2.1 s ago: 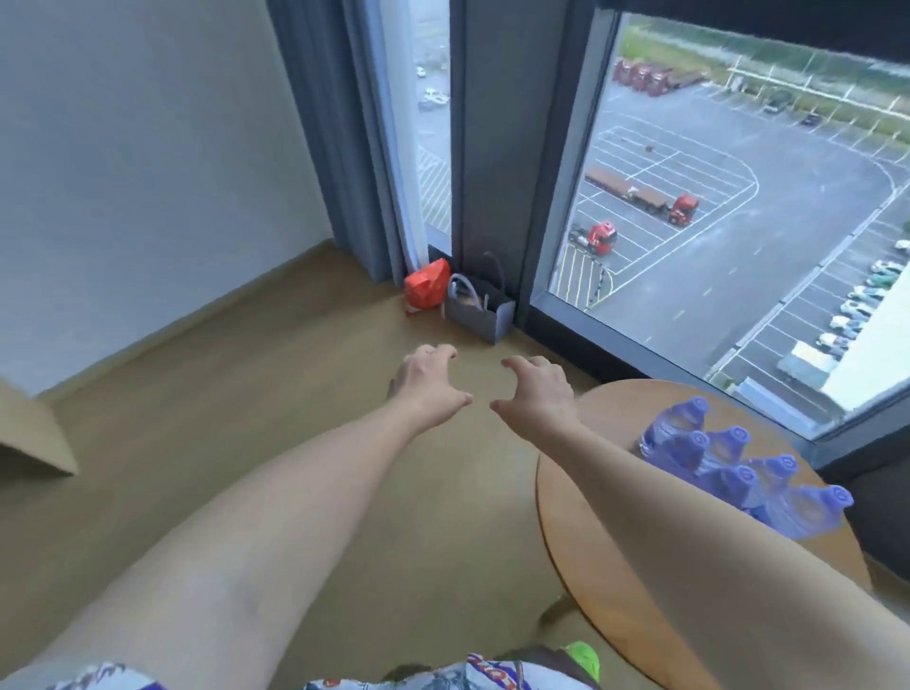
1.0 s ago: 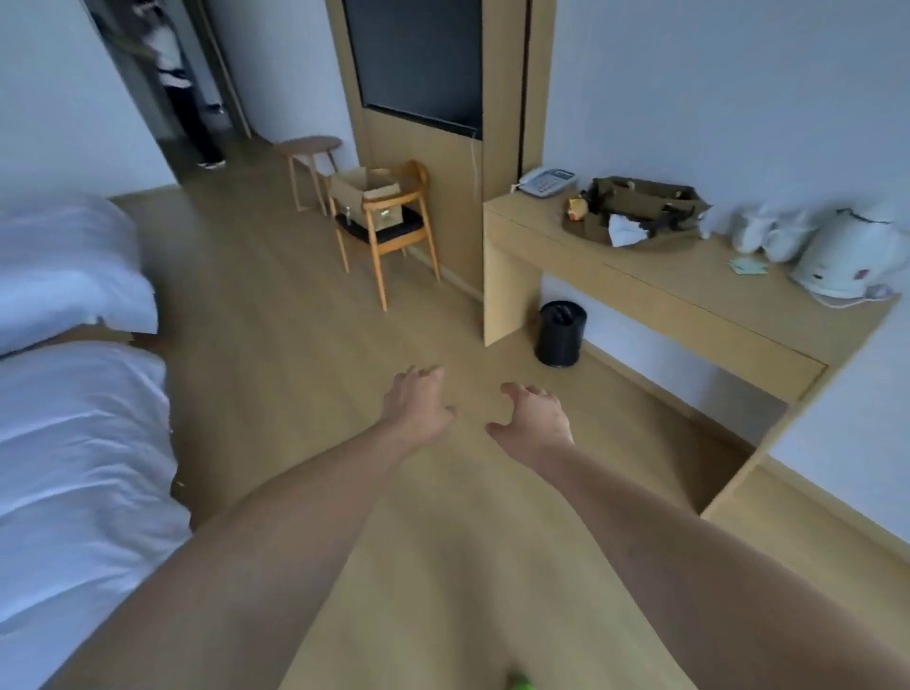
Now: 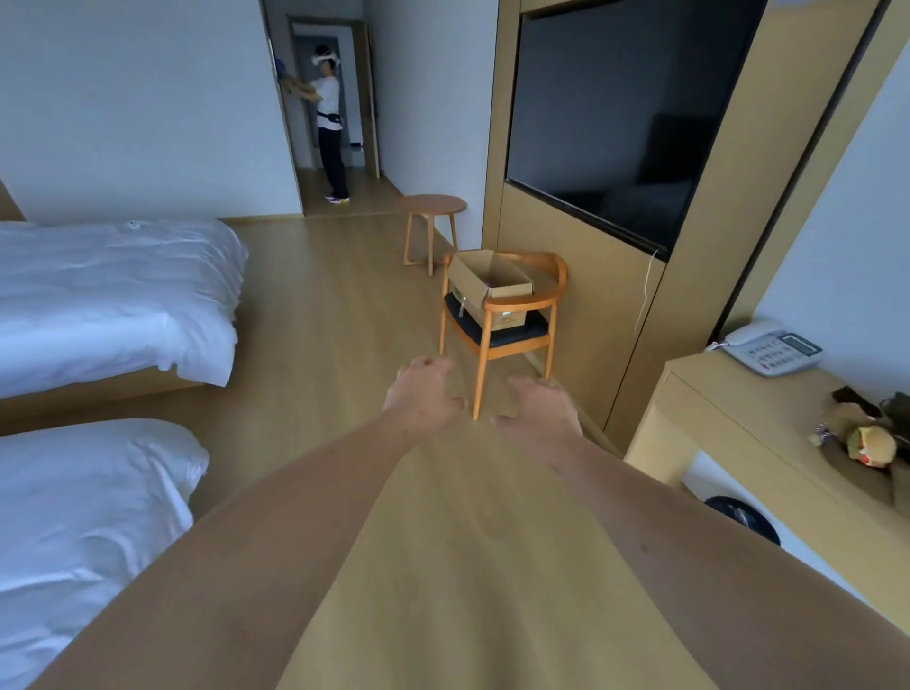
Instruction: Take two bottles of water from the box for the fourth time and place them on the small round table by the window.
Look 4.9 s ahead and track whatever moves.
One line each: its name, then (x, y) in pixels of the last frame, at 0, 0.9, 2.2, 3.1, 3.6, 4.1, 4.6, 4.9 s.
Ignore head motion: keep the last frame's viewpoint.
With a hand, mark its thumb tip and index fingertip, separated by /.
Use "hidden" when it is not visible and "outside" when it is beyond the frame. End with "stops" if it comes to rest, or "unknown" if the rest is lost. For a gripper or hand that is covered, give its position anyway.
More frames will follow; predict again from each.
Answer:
water bottle with blue label: hidden hidden (472, 266) (473, 301) (474, 301) (484, 275) (506, 234) (511, 229)
water bottle with blue label: hidden hidden (494, 274) (495, 307) (493, 307) (496, 286) (508, 244) (501, 231)
left hand: (460, 401)/(447, 368) (438, 266)/(431, 256) (474, 249)/(476, 251) (468, 295)/(481, 302) (472, 298)/(485, 303) (478, 272)/(487, 276) (508, 224)/(514, 240) (507, 217)/(517, 235)
right hand: (496, 416)/(511, 376) (447, 275)/(456, 269) (477, 267)/(480, 273) (490, 313)/(499, 313) (486, 312)/(499, 314) (488, 284)/(506, 300) (507, 240)/(508, 247) (504, 218)/(508, 227)

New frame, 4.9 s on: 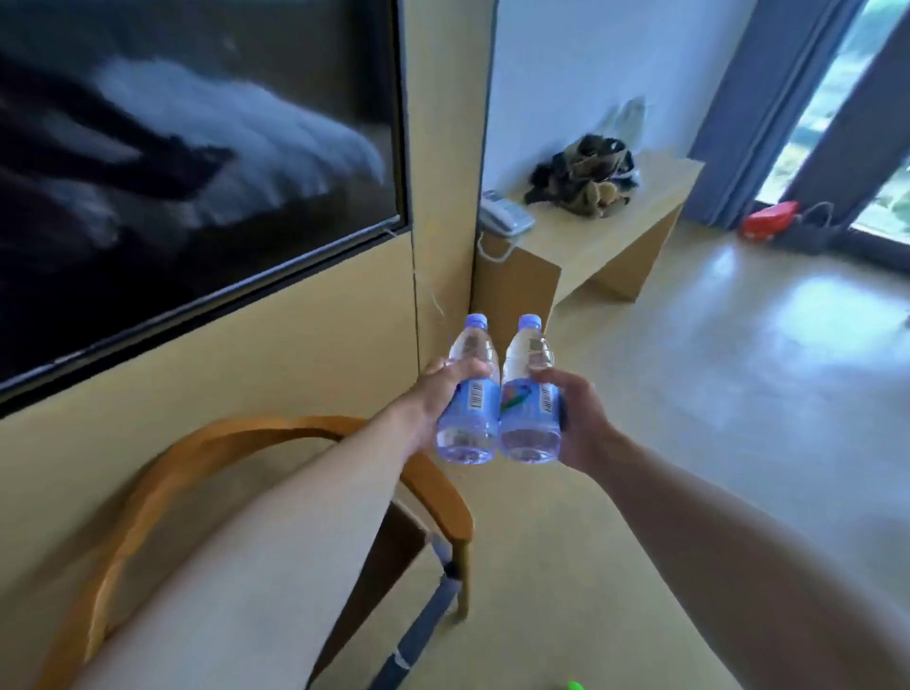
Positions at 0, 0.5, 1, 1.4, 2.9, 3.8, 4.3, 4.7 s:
water bottle with blue label: (469, 394) (827, 357) outside outside outside outside outside outside
water bottle with blue label: (529, 394) outside outside outside outside outside outside outside
left hand: (495, 374)/(482, 380) outside/(859, 342) outside outside outside outside outside outside
right hand: (522, 372)/(501, 384) outside/(900, 366) outside outside outside outside outside outside

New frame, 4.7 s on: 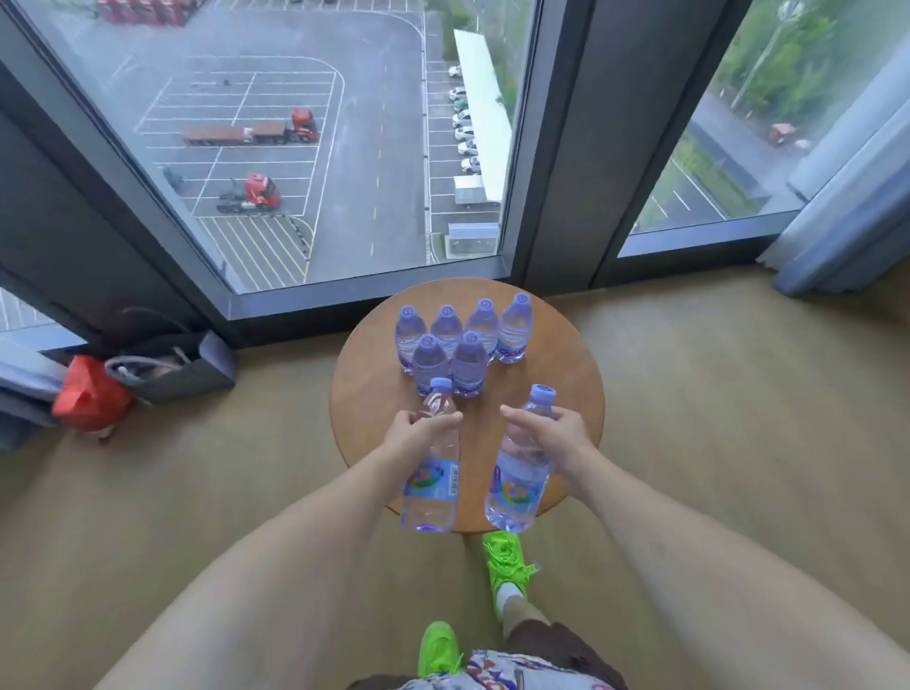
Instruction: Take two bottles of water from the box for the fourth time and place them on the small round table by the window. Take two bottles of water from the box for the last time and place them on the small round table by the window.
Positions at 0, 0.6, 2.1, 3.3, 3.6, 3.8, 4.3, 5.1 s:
water bottle with blue label: (432, 461) (457, 418) (454, 422) (448, 390) (444, 391) (443, 389) (445, 390) (448, 449)
water bottle with blue label: (522, 464) (516, 384) (502, 354) (503, 347) (503, 347) (503, 347) (503, 347) hidden
left hand: (467, 417)/(438, 425) (479, 406)/(457, 390) (481, 434)/(451, 407) (408, 438)/(399, 415) (396, 431)/(394, 411) (392, 432)/(392, 413) (394, 439)/(390, 420) (249, 544)/(212, 516)
right hand: (497, 417)/(518, 418) (500, 374)/(515, 367) (499, 330)/(503, 324) (443, 393)/(449, 376) (461, 386)/(444, 373) (463, 384)/(442, 373) (470, 380)/(442, 373) (290, 456)/(239, 427)

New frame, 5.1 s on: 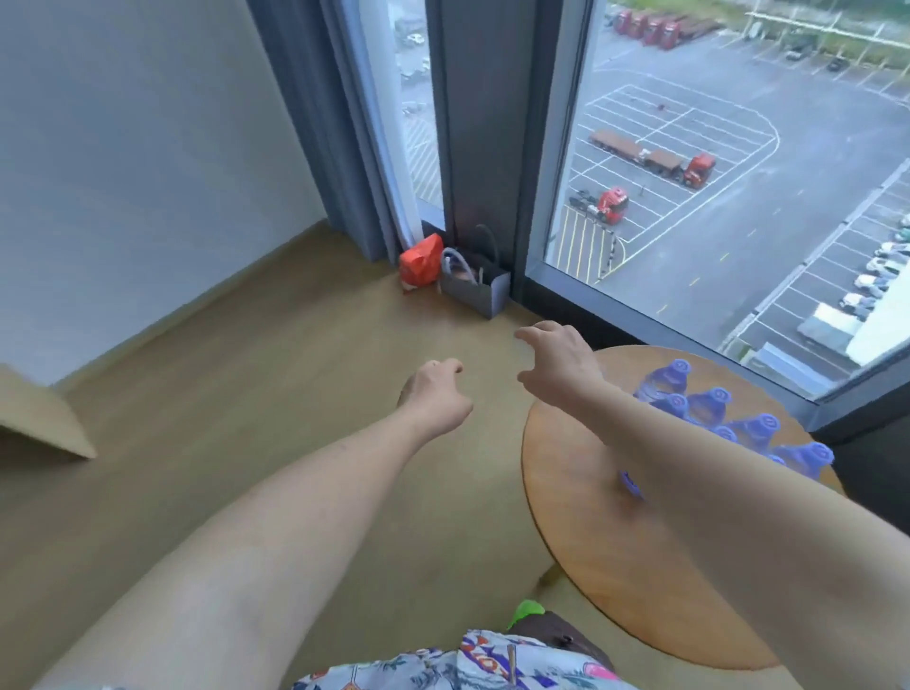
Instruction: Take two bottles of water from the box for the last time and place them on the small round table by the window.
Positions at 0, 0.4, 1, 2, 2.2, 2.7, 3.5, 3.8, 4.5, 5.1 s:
left hand: (463, 401)/(457, 367) (13, 523)/(13, 473) outside unknown
right hand: (528, 376)/(516, 332) (101, 479)/(80, 425) outside unknown

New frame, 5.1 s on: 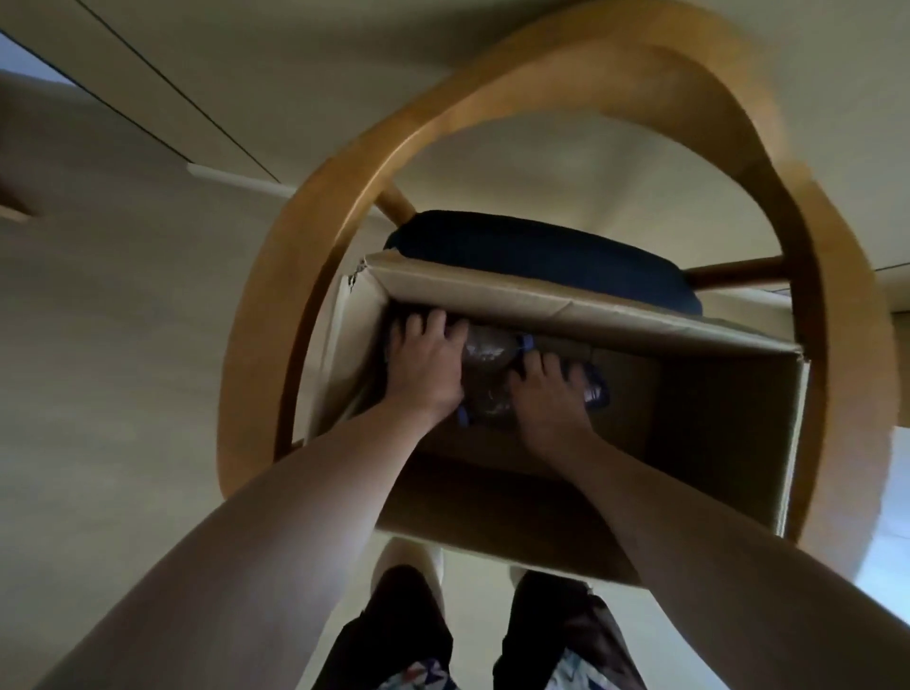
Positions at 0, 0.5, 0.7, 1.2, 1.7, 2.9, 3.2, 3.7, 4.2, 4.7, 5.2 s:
water bottle with blue label: (462, 343) (486, 366) (495, 364) outside hidden hidden hidden hidden hidden hidden hidden
water bottle with blue label: (536, 396) (580, 434) (632, 444) outside hidden hidden hidden hidden hidden hidden hidden
left hand: (454, 377)/(461, 322) (475, 414)/(471, 331) (493, 415)/(492, 304) outside unknown
right hand: (524, 412)/(511, 373) (549, 465)/(568, 407) (581, 454)/(617, 390) outside unknown

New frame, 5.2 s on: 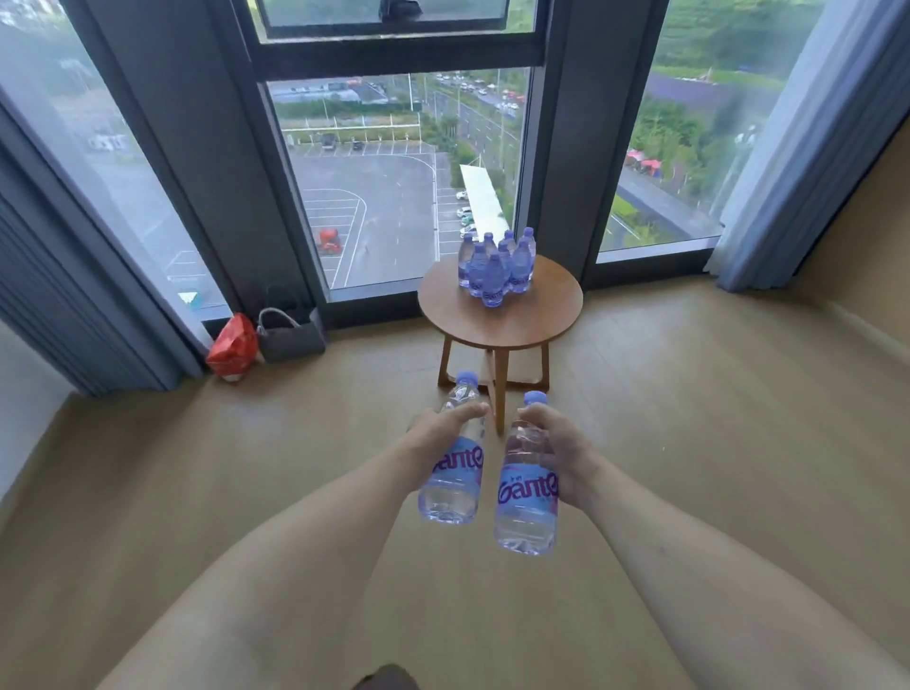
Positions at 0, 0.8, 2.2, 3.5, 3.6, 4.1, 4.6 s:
water bottle with blue label: (455, 452) (479, 287) (501, 279) (504, 276) stops
water bottle with blue label: (529, 478) (524, 297) (520, 271) stops
left hand: (496, 410)/(473, 425) (497, 264)/(485, 273) (508, 280)/(494, 274) (514, 282)/(500, 280) (510, 289)/(497, 282) (490, 299)/(477, 291) (488, 293)/(477, 288)
right hand: (512, 418)/(506, 434) (514, 253)/(523, 267) (518, 265)/(519, 261) (502, 273)/(502, 272) (504, 271)/(505, 271) stops

